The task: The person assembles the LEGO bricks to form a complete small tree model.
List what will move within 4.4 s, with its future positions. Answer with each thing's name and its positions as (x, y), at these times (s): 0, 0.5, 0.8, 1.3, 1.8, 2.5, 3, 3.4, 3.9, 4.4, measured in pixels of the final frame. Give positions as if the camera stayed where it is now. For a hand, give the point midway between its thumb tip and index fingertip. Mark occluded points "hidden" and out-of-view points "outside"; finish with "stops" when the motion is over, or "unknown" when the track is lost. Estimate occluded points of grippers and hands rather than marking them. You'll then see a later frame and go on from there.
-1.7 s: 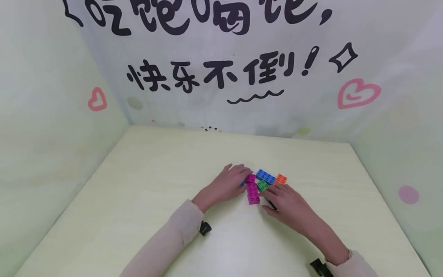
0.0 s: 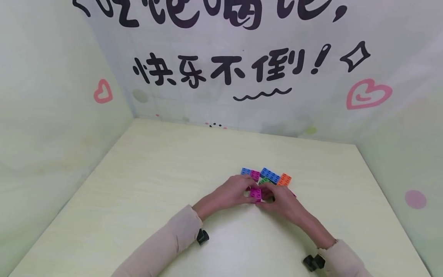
magenta square brick: (255, 175) (255, 175) (255, 175) (255, 175) (255, 175) (255, 175) (254, 175) (262, 188) stops
right hand: (258, 199) (258, 200) (258, 200) (261, 199) (262, 199) (263, 187) (257, 177) (264, 190) (260, 195) (261, 195)

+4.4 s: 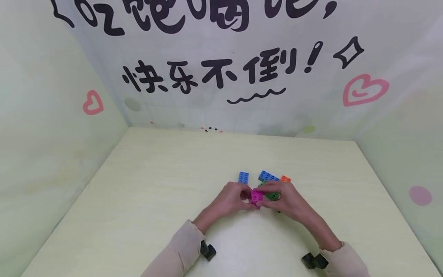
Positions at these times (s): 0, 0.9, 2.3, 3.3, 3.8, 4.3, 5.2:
blue rectangular brick: (243, 178) (243, 178) (247, 192) stops
left hand: (257, 204) (254, 201) (253, 196) (256, 196) (256, 195) (256, 195) (255, 199)
right hand: (258, 200) (258, 199) (260, 200) (260, 199) (259, 199) (260, 198) (264, 179)

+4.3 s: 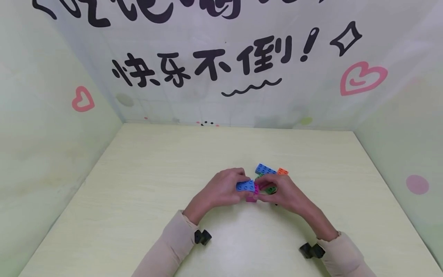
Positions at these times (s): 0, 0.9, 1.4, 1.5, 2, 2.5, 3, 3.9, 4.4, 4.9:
blue rectangular brick: (265, 170) (263, 170) (263, 170) (263, 170) (271, 175) (267, 184) (267, 186) stops
right hand: (256, 193) (261, 174) (262, 171) (262, 170) (263, 176) (261, 189) (261, 191) (260, 192) (268, 180) (277, 178)

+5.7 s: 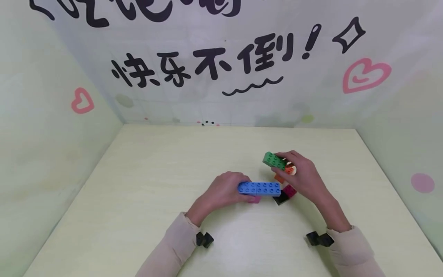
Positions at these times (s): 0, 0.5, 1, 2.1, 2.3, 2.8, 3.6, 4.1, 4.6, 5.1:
blue rectangular brick: (248, 188) (240, 187) (241, 191) (236, 185) (236, 185) (237, 186) (251, 193) hidden hidden hidden
green rectangular brick: (274, 161) (253, 184) stops
black square brick: (280, 198) (280, 198) (280, 198) (280, 198) (280, 198) (280, 198) (280, 196) (276, 175) (268, 182) (269, 183)
left hand: (255, 197) (253, 196) (252, 197) (251, 189) (251, 188) (252, 189) (255, 192) stops
right hand: (274, 167) (258, 189) (256, 191) (259, 190) (261, 189) (263, 188) (280, 198) (276, 179) (269, 189) (268, 189)

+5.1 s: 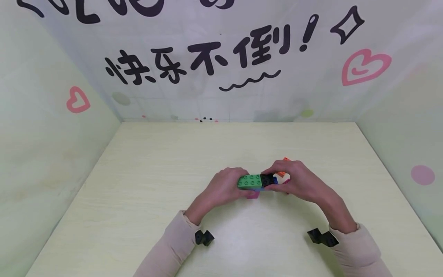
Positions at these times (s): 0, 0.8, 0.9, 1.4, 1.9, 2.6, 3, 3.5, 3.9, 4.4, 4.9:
blue rectangular brick: hidden hidden hidden hidden (249, 192) hidden hidden (236, 181) stops
black square brick: (267, 179) (267, 179) (267, 179) (267, 180) (266, 181) (268, 182) (268, 185) (267, 188) (267, 188) (272, 180) (274, 180)
orange rectangular brick: (282, 172) (282, 172) (282, 172) (282, 172) (282, 169) (280, 158) (252, 174) (250, 178) (250, 179) (249, 180) (253, 178)
right hand: (266, 186) (270, 182) (270, 183) (268, 184) (287, 168) (289, 162) (267, 175) (264, 180) stops

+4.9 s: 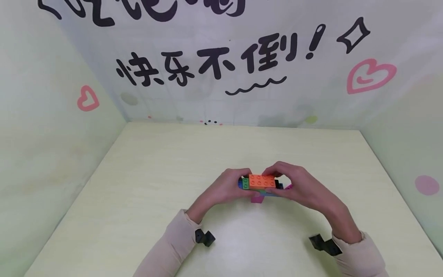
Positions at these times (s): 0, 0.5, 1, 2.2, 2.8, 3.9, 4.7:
magenta square brick: (289, 188) hidden hidden (292, 176) (263, 177) (265, 180) (267, 179)
right hand: (267, 187) (262, 184) (262, 184) (290, 182) (265, 180) (265, 185) (277, 196)

